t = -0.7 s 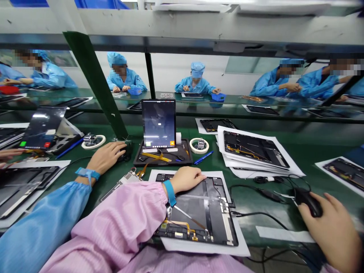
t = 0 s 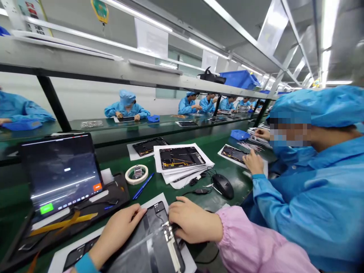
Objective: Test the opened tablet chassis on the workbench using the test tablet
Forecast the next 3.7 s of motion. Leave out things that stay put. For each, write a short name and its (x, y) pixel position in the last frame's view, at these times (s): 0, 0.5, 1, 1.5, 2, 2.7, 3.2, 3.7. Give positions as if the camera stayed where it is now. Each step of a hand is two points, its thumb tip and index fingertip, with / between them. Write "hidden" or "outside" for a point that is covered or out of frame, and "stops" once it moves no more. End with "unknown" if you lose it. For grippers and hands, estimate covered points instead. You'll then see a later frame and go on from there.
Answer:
blue pen: (143, 186) (143, 186) (147, 185) (179, 191) (180, 198) (175, 195) (142, 185) (142, 185)
orange flex ribbon cable: (23, 272) (23, 272) (23, 272) (23, 272) outside outside (26, 262) hidden
left hand: (146, 208)/(139, 222) (145, 208)/(140, 213) (28, 205)/(20, 209) (98, 213)/(88, 222) (119, 247)/(103, 250) (114, 254)/(96, 257) (92, 267)/(88, 272) (86, 272)/outside
right hand: (176, 232)/(173, 226) (172, 213)/(163, 200) (150, 184)/(149, 184) (163, 198)/(165, 197) (163, 207)/(167, 207) (158, 199)/(157, 196) (140, 170)/(135, 169) (140, 171)/(134, 167)

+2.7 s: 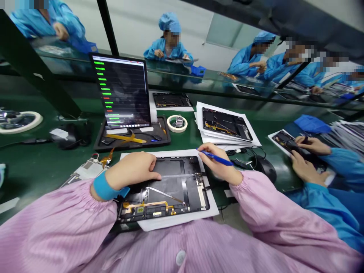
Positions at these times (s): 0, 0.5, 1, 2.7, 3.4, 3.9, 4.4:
opened black tablet chassis: (166, 187) (166, 187) (166, 187) (190, 80) (174, 86) stops
white paper sheet: (169, 190) (169, 190) (169, 190) (189, 86) (174, 86) stops
opened black tablet chassis: (172, 100) (172, 100) (172, 100) (172, 100) (154, 94) (154, 90) (160, 86)
white paper sheet: (169, 102) (169, 102) (169, 102) (169, 102) (156, 103) (156, 98) (163, 97)
blue pen: (216, 158) (182, 137) stops
left hand: (160, 176)/(149, 172) (147, 176)/(144, 177) (144, 177)/(145, 179) (143, 140)/(147, 142) stops
right hand: (200, 154)/(199, 152) (183, 122)/(178, 119) (184, 123)/(178, 117) (200, 83)/(202, 82) (162, 101)/(164, 100) (159, 90)/(160, 93) (175, 78)/(172, 82)

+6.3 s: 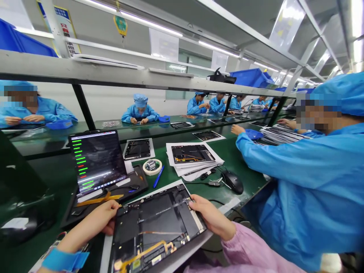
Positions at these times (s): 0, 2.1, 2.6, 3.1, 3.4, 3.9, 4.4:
white paper sheet: (155, 230) (157, 221) stops
right hand: (188, 204)/(185, 203) (160, 177)/(162, 179) (167, 176)/(163, 180) (168, 174)/(165, 178) (168, 172)/(165, 176) (162, 179)/(160, 184) (159, 188)/(158, 194)

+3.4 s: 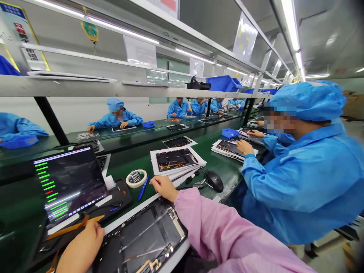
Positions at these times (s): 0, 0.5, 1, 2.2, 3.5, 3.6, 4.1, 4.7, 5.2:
right hand: (152, 181)/(149, 185) (145, 190)/(144, 195) (142, 199)/(142, 205) (141, 200)/(143, 206) (141, 206)/(143, 209) stops

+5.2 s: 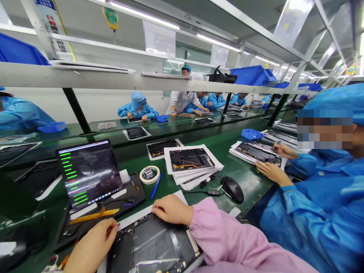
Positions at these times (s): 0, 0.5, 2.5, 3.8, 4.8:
orange flex ribbon cable: hidden hidden (74, 244) (68, 252) (69, 248)
left hand: (116, 226)/(118, 230) (115, 225)/(118, 230) (116, 228)/(122, 228) (120, 245)/(125, 246) (126, 247)/(129, 248)

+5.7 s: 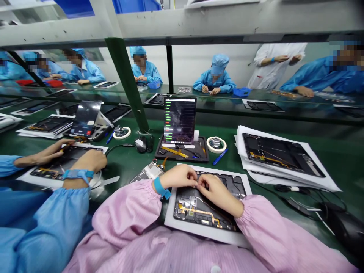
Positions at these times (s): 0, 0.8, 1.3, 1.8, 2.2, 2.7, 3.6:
left hand: (196, 179)/(196, 176) (219, 172)/(216, 171) (225, 177)/(218, 180) stops
right hand: (199, 186)/(200, 188) (275, 166)/(270, 162) (266, 218)/(258, 209) (267, 213)/(255, 207) (261, 210)/(251, 206) (261, 219)/(253, 214) (269, 213)/(261, 207)

